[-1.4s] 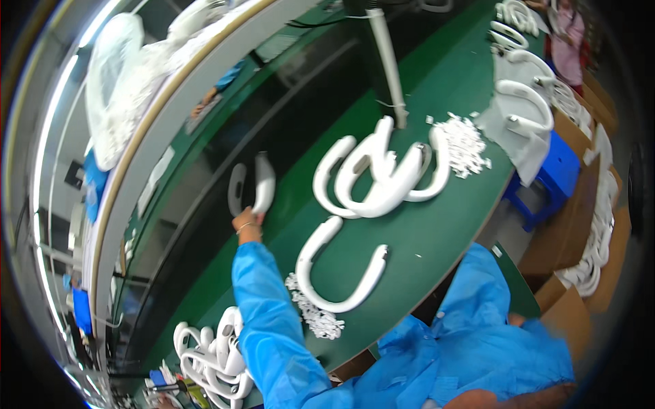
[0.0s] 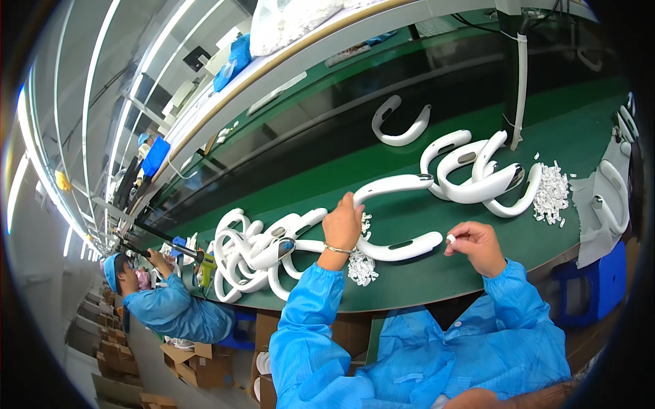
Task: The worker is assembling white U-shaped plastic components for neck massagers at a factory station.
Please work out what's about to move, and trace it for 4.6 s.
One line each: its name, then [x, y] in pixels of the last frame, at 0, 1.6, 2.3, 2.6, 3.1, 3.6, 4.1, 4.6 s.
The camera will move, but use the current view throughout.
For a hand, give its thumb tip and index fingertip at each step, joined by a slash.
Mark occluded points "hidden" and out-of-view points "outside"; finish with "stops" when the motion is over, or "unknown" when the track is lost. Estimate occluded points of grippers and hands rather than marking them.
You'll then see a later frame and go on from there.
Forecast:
white U-shaped neck massager: [353, 220] [433, 263] [436, 265] [432, 264] [436, 270] [444, 278] [446, 284] [449, 289]
small white plastic cap: [450, 238] [437, 256] [427, 259] [427, 265] [426, 263] [434, 268] [435, 270] hidden
left hand: [363, 212]/[352, 200] [437, 263]/[435, 250] [422, 260]/[430, 250] [409, 257]/[426, 255] [415, 263]/[426, 251] [424, 273]/[428, 257] [426, 270]/[436, 260] [438, 280]/[445, 270]
right hand: [455, 248]/[451, 240] [446, 258]/[443, 251] [435, 263]/[433, 260] [435, 272]/[427, 264] [433, 268]/[433, 264] [444, 277]/[443, 264] [441, 282]/[444, 269] [450, 304]/[450, 292]

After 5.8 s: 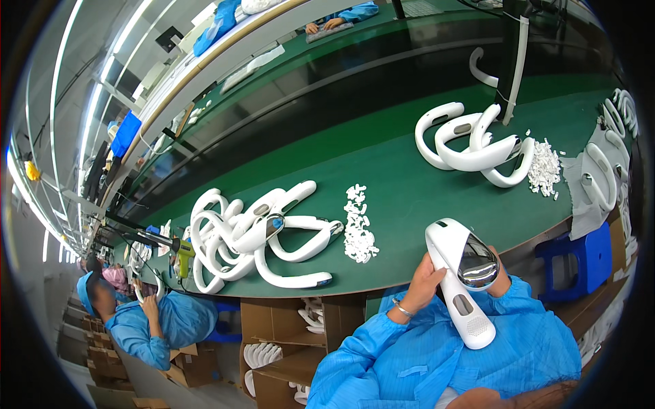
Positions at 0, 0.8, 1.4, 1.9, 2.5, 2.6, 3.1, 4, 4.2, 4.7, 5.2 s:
white U-shaped neck massager: [442, 264] [449, 255] [450, 262] [454, 262] [454, 270] [457, 274] [457, 259] [327, 277] [346, 260] [374, 246] [395, 250]
small white plastic cap: hidden hidden hidden hidden hidden hidden hidden hidden [395, 236] [416, 231] [413, 246]
left hand: [446, 274]/[444, 248] [450, 276]/[451, 248] [453, 260]/[452, 241] [446, 254]/[459, 253] [449, 253]/[456, 253] [451, 257]/[458, 254] [452, 275]/[459, 271] [366, 275]/[370, 266] [385, 260]/[384, 249] [403, 249]/[402, 237] [421, 251]/[416, 234]
right hand: [458, 274]/[459, 265] [461, 253]/[460, 251] [459, 251]/[458, 238] [457, 253]/[451, 239] [456, 253]/[452, 241] [458, 250]/[453, 238] [458, 236]/[450, 226] [386, 247]/[387, 243] [402, 236]/[398, 234] [421, 237]/[415, 230] [426, 248]/[423, 245]

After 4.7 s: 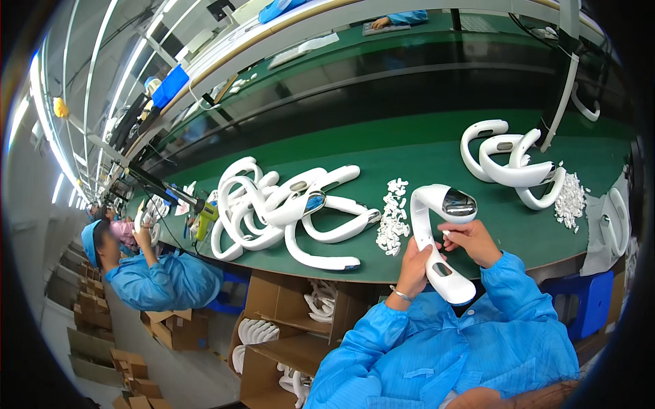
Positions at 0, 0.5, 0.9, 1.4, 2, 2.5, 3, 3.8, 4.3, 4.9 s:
white U-shaped neck massager: [422, 232] [450, 234] [455, 241] [462, 223] [422, 93] [521, 98] stops
white U-shaped neck massager: [466, 151] [466, 151] [466, 151] [466, 151] [466, 151] [456, 133] [412, 93] [483, 210] [484, 226] [484, 226]
small white plastic cap: [446, 233] [443, 246] hidden hidden hidden hidden hidden hidden hidden hidden
small white plastic cap: hidden hidden hidden hidden hidden hidden hidden hidden [513, 216] [489, 225]
left hand: [431, 248]/[431, 237] [449, 253]/[447, 236] [451, 254]/[449, 238] [445, 229]/[447, 223] [397, 119]/[389, 122] [453, 139]/[447, 130] [404, 111]/[389, 93] [482, 191]/[485, 195] [481, 216]/[481, 210] [484, 234]/[484, 223]
right hand: [450, 239]/[446, 232] [454, 251]/[452, 246] [455, 254]/[449, 237] [461, 237]/[457, 220] [502, 251]/[499, 247] [525, 194]/[521, 178] [546, 206]/[549, 199] [560, 200]/[562, 199] [519, 223]/[516, 218] [496, 231]/[493, 228]

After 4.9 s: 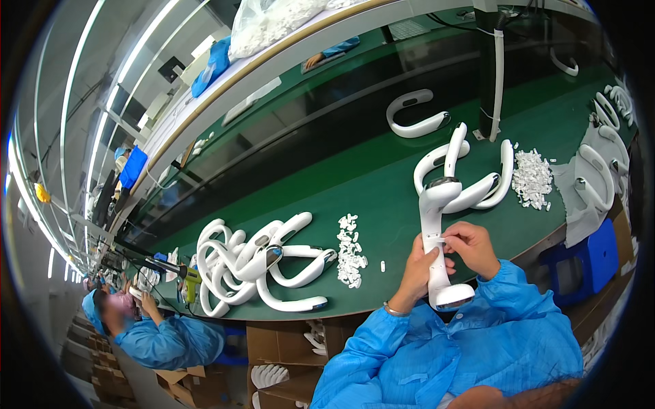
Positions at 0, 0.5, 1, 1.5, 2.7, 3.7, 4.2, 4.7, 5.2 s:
white U-shaped neck massager: [433, 242] [434, 254] [431, 276] [344, 286] [376, 271] [376, 280] [378, 274] [349, 157] [381, 127]
left hand: [439, 248]/[438, 236] [438, 252]/[438, 237] [433, 258]/[435, 245] [368, 291]/[363, 280] [415, 274]/[409, 254] [420, 282]/[410, 260] [418, 269]/[416, 252] [347, 159]/[345, 159] [428, 194]/[415, 195]
right hand: [449, 243]/[445, 241] [448, 250]/[445, 238] [440, 260]/[437, 246] [390, 273]/[382, 266] [420, 266]/[415, 258] [423, 279]/[423, 265] [423, 266]/[423, 256] [526, 206]/[528, 196] [519, 180]/[519, 177]

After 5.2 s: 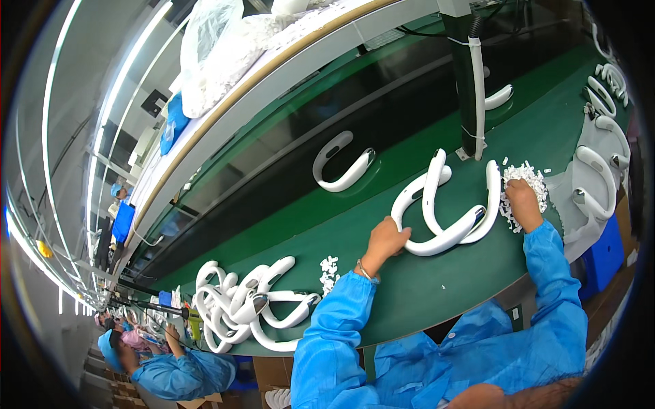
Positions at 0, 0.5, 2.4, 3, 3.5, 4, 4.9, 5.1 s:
white U-shaped neck massager: [403, 238] [355, 239] [418, 306] [419, 307] [427, 321] [421, 321] [413, 300] [410, 305]
left hand: [410, 229]/[398, 229] [370, 225]/[349, 212] [420, 308]/[425, 290] [429, 316]/[423, 290] [437, 325]/[437, 308] [439, 322]/[436, 310] [416, 297]/[424, 286] [412, 301]/[418, 290]
right hand: [511, 199]/[510, 195] [522, 189]/[520, 183] [432, 319]/[432, 311] [432, 323]/[430, 310] [433, 320]/[427, 307] [434, 312]/[429, 296] [429, 306]/[428, 294] [426, 306]/[424, 298]

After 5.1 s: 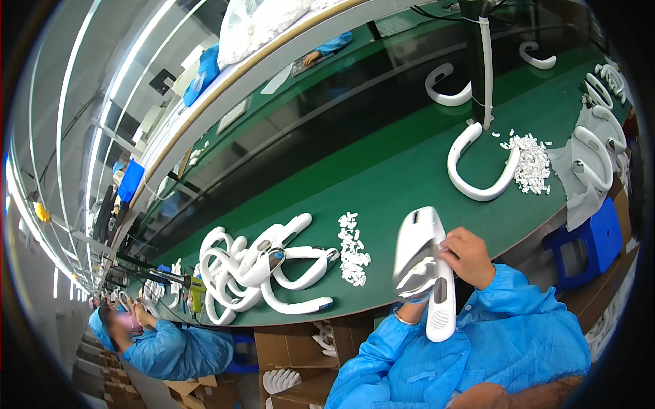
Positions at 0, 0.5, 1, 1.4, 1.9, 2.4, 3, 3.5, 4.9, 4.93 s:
white U-shaped neck massager: [438, 245] [441, 242] [446, 243] [442, 243] [441, 247] [439, 239] [443, 250] [446, 254] [353, 289] [355, 289]
small white plastic cap: hidden hidden [449, 255] [450, 248] [451, 240] [452, 232] hidden hidden hidden hidden
left hand: [434, 253]/[438, 244] [431, 247]/[444, 243] [436, 250]/[444, 235] [435, 248]/[443, 234] [428, 246]/[442, 236] [435, 247]/[446, 242] [450, 248]/[448, 235] [444, 243]/[445, 233] [358, 295]/[355, 284] [362, 297]/[356, 283]
right hand: [449, 255]/[448, 244] [448, 261]/[446, 255] [445, 268]/[453, 256] [446, 262]/[453, 246] [444, 258]/[442, 255] [456, 231]/[449, 227] [452, 238]/[451, 230] [446, 237]/[449, 238] [378, 260]/[373, 253] [380, 259]/[375, 252]

